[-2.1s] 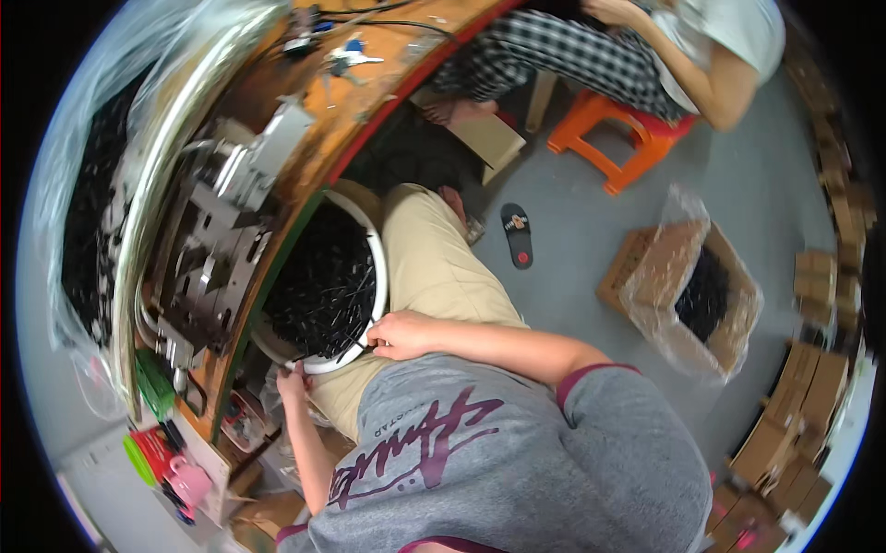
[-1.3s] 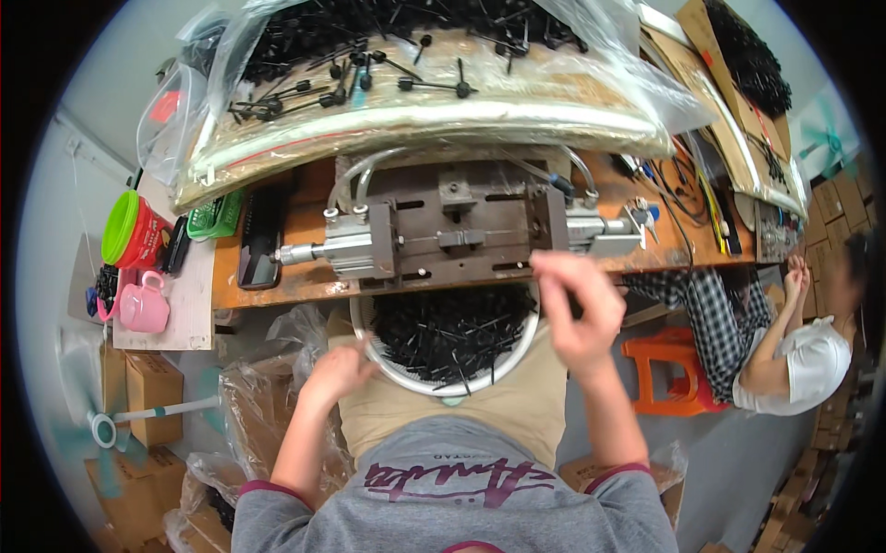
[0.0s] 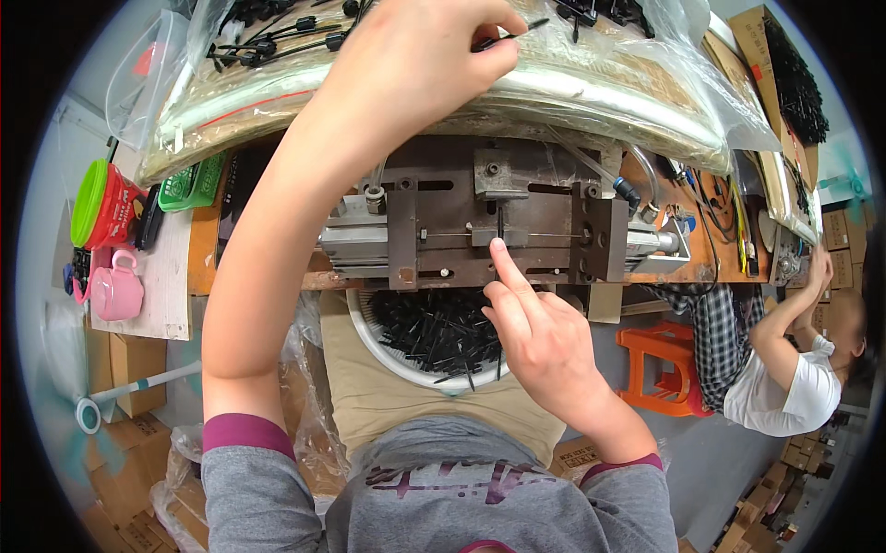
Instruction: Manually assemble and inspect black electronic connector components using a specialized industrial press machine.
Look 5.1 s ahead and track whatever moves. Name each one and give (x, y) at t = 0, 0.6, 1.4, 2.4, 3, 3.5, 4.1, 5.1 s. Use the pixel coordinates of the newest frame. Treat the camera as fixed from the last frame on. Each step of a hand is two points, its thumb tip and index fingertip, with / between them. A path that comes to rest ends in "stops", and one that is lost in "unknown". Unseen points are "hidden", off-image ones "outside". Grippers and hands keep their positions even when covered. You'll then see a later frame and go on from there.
black plastic stem with cap: (509, 36) (415, 148) (497, 275) (503, 227) (502, 251) hidden hidden hidden
black plastic stem with cap: hidden hidden hidden (584, 131) (551, 299) (502, 226) hidden hidden
black plastic stem with cap: hidden hidden hidden (619, 128) (567, 288) (610, 302) (515, 252) hidden
left hand: (509, 48)/(507, 36) (407, 173)/(420, 135) (468, 331)/(478, 295) (508, 305)/(506, 281) (529, 358)/(536, 318) (503, 306)/(504, 282) (428, 47)/(429, 15) (294, 223)/(237, 185)
right hand: (496, 314)/(499, 297) (507, 313)/(511, 286) (493, 24)/(485, 2) (592, 129)/(576, 99) (553, 311)/(550, 277) (552, 338)/(612, 252) (522, 316)/(523, 299) (248, 62)/outside

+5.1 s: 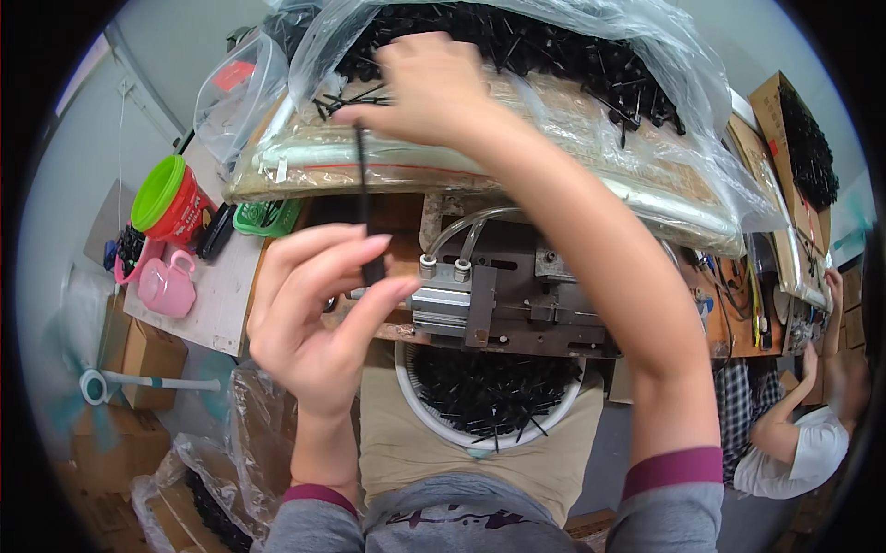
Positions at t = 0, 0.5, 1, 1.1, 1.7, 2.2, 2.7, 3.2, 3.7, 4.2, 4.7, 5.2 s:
black plastic stem with cap: (365, 207) (448, 297) (543, 306) (549, 303) (553, 312) hidden hidden hidden hidden hidden hidden hidden
black plastic stem with cap: hidden hidden (609, 111) (623, 119) (608, 327) (549, 315) (550, 304) hidden hidden hidden hidden hidden
black plastic stem with cap: hidden hidden (620, 120) (633, 130) (621, 334) (620, 352) (616, 342) (550, 314) (547, 304) hidden hidden hidden
black plastic stem with cap: hidden hidden (553, 152) (553, 152) (553, 152) (553, 152) (553, 152) (553, 152) (555, 152) (599, 265) (594, 338) (599, 354)
left hand: (403, 278)/(368, 236) (466, 351)/(448, 312) (536, 381)/(540, 358) (538, 375)/(542, 357) (560, 386)/(574, 345) (543, 385)/(547, 363) (544, 374)/(554, 348) (543, 383)/(551, 362) (544, 376)/(547, 355) outside outside outside
right hand: (348, 122)/(391, 64) (480, 116)/(478, 94) (604, 93)/(607, 97) (632, 100)/(624, 108) (618, 302)/(609, 309) (614, 345)/(605, 335) (606, 347)/(604, 340) (601, 160)/(605, 144) (571, 167)/(578, 157) (570, 330)/(605, 288) (555, 400)/(595, 367) (558, 407)/(595, 380)

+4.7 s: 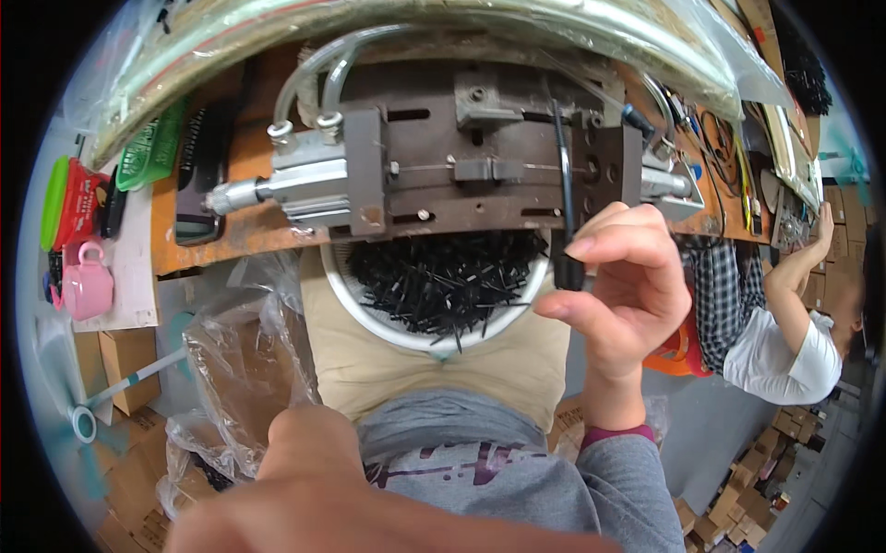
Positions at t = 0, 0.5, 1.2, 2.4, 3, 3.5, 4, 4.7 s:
black plastic stem with cap: (565, 200) (575, 227) (490, 163) hidden hidden hidden hidden hidden
black plastic stem with cap: hidden hidden outside (510, 180) (491, 162) hidden hidden hidden
black plastic stem with cap: hidden hidden hidden outside outside (578, 39) (500, 190) (488, 173)
black plastic stem with cap: hidden hidden hidden hidden hidden (669, 47) (639, 193) (573, 213)
right hand: (514, 304)/(571, 249) (520, 312)/(573, 269) (485, 252)/(502, 236) outside outside (584, 39)/(577, 55) (613, 186)/(577, 185) (560, 272)/(588, 230)

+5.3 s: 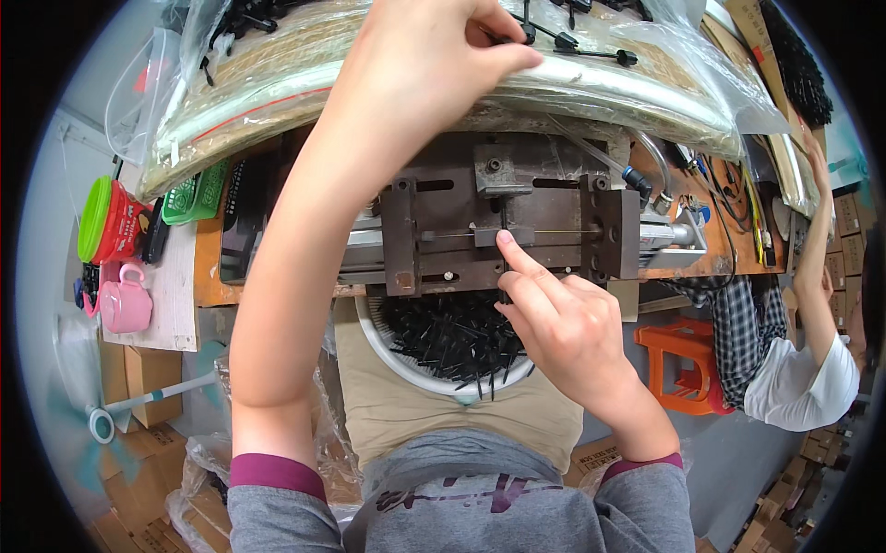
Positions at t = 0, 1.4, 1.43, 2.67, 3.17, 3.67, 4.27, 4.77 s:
black plastic stem with cap: (602, 55) (550, 35) (542, 33) (502, 230) hidden hidden hidden hidden
black plastic stem with cap: hidden hidden hidden (579, 81) (506, 238) (505, 262) hidden hidden
left hand: (525, 63)/(504, 45) (535, 38)/(528, 13) (534, 35)/(526, 13) (502, 315)/(508, 288) outside unknown
right hand: (517, 309)/(519, 294) (519, 323)/(519, 301) (514, 321)/(512, 300) (581, 149)/(582, 109) (520, 318)/(524, 304) (531, 309)/(539, 281) (534, 365)/(540, 362) (517, 374)/(525, 370)

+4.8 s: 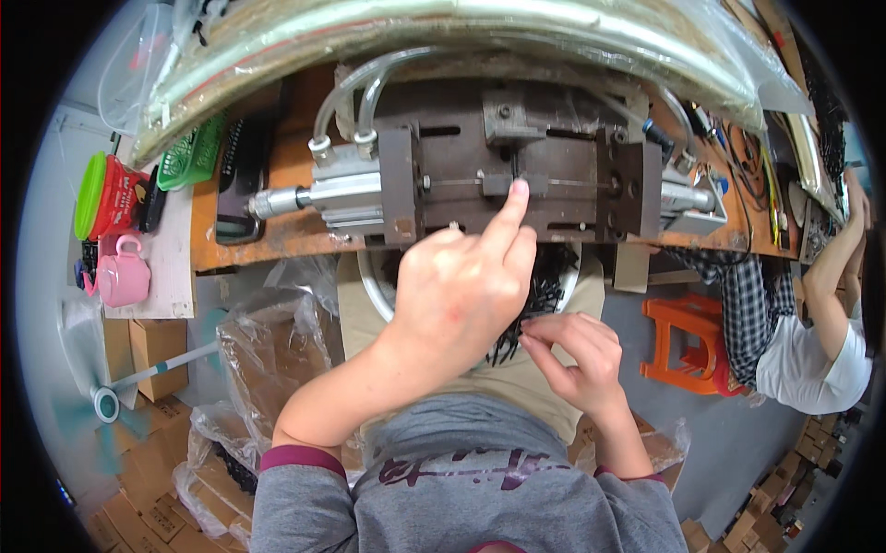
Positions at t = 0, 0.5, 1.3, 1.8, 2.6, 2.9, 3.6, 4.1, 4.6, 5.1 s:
black plastic stem with cap: hidden hidden hidden hidden hidden hidden hidden outside (528, 138) (516, 187)
left hand: (514, 266)/(516, 240) (471, 258)/(479, 200) unknown
right hand: (525, 338)/(534, 333) (593, 40)/(593, 20) unknown

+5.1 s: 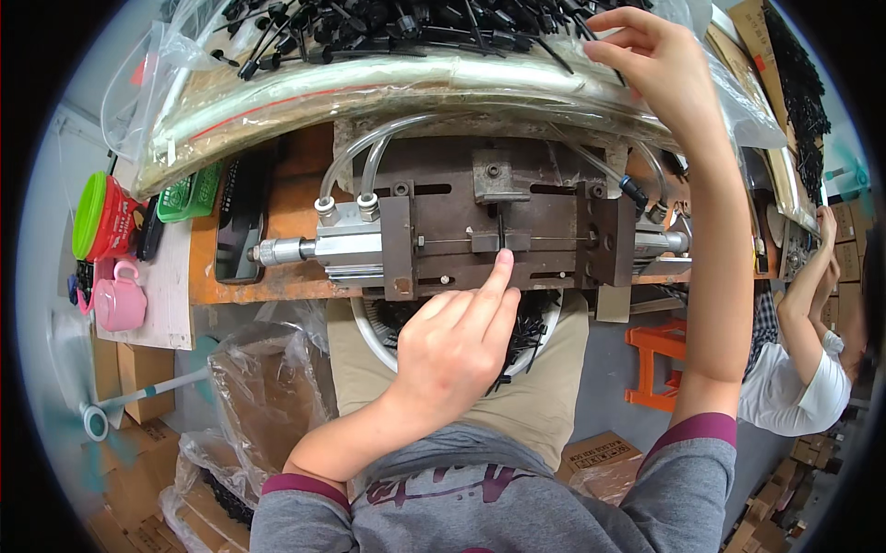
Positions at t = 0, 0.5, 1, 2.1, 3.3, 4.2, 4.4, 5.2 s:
black plastic stem with cap: (598, 47) (663, 151) (501, 246) hidden hidden hidden hidden hidden
black plastic stem with cap: hidden hidden hidden hidden (499, 225) (503, 258) hidden hidden
left hand: (500, 319)/(508, 294) (498, 317)/(504, 290) outside (491, 319)/(497, 297) (497, 313)/(500, 293) (509, 364)/(511, 333) (520, 380)/(533, 324) (526, 64)/outside
right hand: (590, 48)/(600, 35) (637, 175)/(641, 116) (506, 319)/(512, 301) (627, 44)/(613, 38) outside outside outside outside

